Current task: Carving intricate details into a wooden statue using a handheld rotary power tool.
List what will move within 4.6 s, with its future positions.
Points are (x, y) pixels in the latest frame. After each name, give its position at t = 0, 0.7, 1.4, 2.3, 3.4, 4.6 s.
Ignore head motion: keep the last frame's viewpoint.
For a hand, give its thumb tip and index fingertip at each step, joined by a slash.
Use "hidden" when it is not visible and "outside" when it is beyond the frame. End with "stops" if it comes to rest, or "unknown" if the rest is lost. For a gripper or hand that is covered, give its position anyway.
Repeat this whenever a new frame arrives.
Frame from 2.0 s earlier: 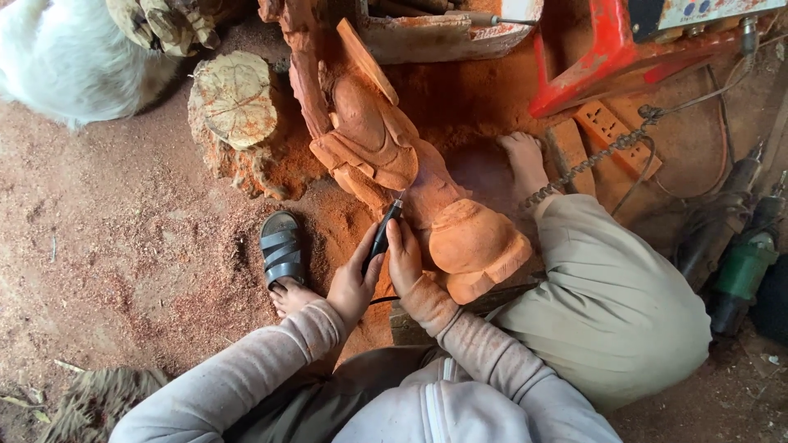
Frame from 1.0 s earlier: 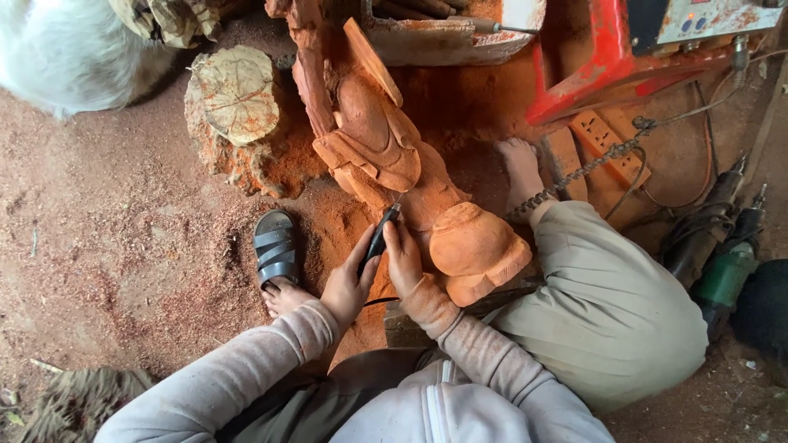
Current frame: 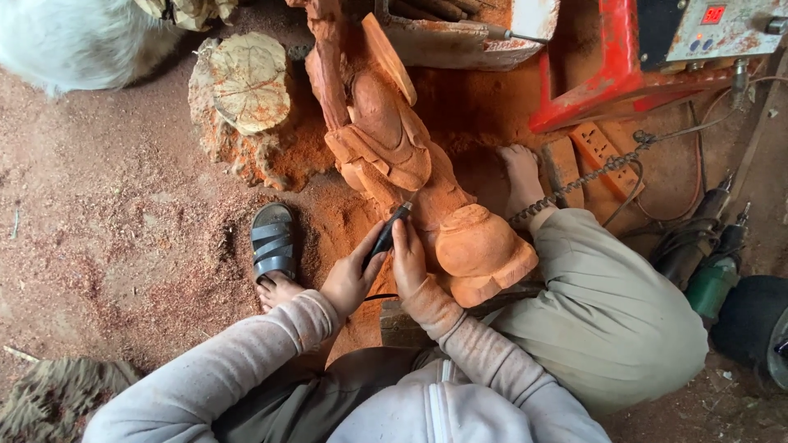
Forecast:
black handheld rotary carving tool: (388, 231) (395, 234) (392, 232) (387, 237) (392, 248) (392, 248)
left hand: (386, 257)/(384, 220) (390, 254)/(392, 218) (386, 257)/(386, 221) (378, 261)/(379, 225) (384, 270)/(390, 236) (383, 271)/(388, 238)
right hand: (397, 219)/(389, 216) (408, 223)/(404, 215) (403, 226)/(401, 217) (394, 226)/(388, 227) (398, 235)/(388, 239) (401, 239)/(390, 241)

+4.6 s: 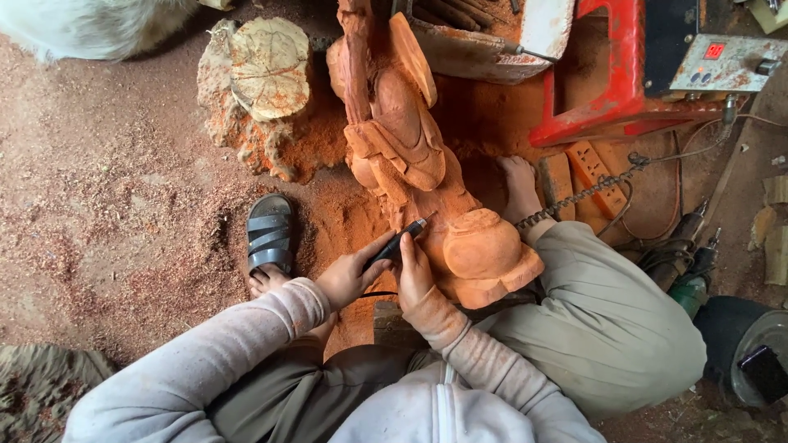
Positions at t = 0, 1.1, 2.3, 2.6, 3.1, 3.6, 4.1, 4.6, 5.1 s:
black handheld rotary carving tool: (398, 242) (396, 253) (388, 240) (392, 246) (392, 254) stops
left hand: (389, 265)/(394, 232) (389, 271)/(396, 238) (380, 261)/(384, 227) (384, 268)/(389, 232) (379, 276)/(388, 241) stops
right hand: (408, 234)/(395, 236) (406, 235)/(392, 249) (395, 227)/(384, 241) (399, 230)/(386, 246) (399, 255)/(392, 248) (395, 261)/(392, 245) (393, 244)/(384, 259) (395, 245)/(391, 237) (396, 247)/(391, 240)

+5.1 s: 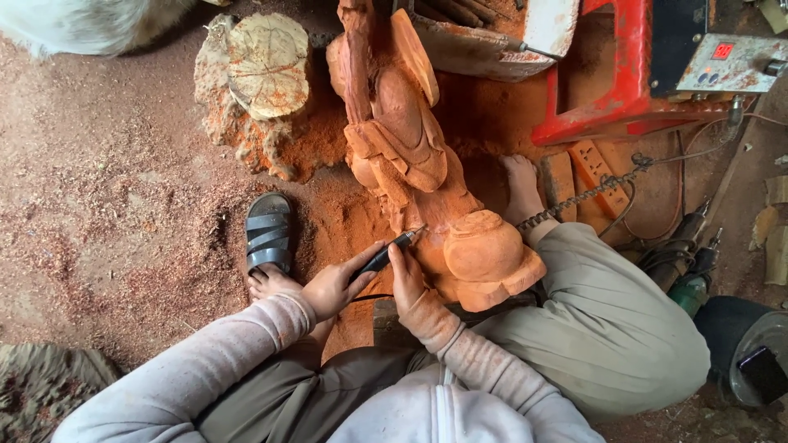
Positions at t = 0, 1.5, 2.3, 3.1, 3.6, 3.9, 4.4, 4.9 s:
black handheld rotary carving tool: (384, 255) (380, 255) (385, 254) (388, 257) (386, 267) (387, 269) (389, 266) (385, 277)
left hand: (372, 276)/(380, 241) (369, 275)/(373, 242) (375, 276)/(377, 243) (384, 280)/(382, 245) (378, 289)/(378, 256) (381, 292)/(381, 258) (384, 290)/(382, 253) (379, 301)/(379, 264)
right hand: (394, 248)/(389, 240) (384, 244)/(381, 257) (388, 243)/(383, 252) (392, 243)/(387, 253) (387, 253)/(386, 267) (389, 254)/(387, 266) (391, 249)/(388, 261) (389, 262)/(388, 276)

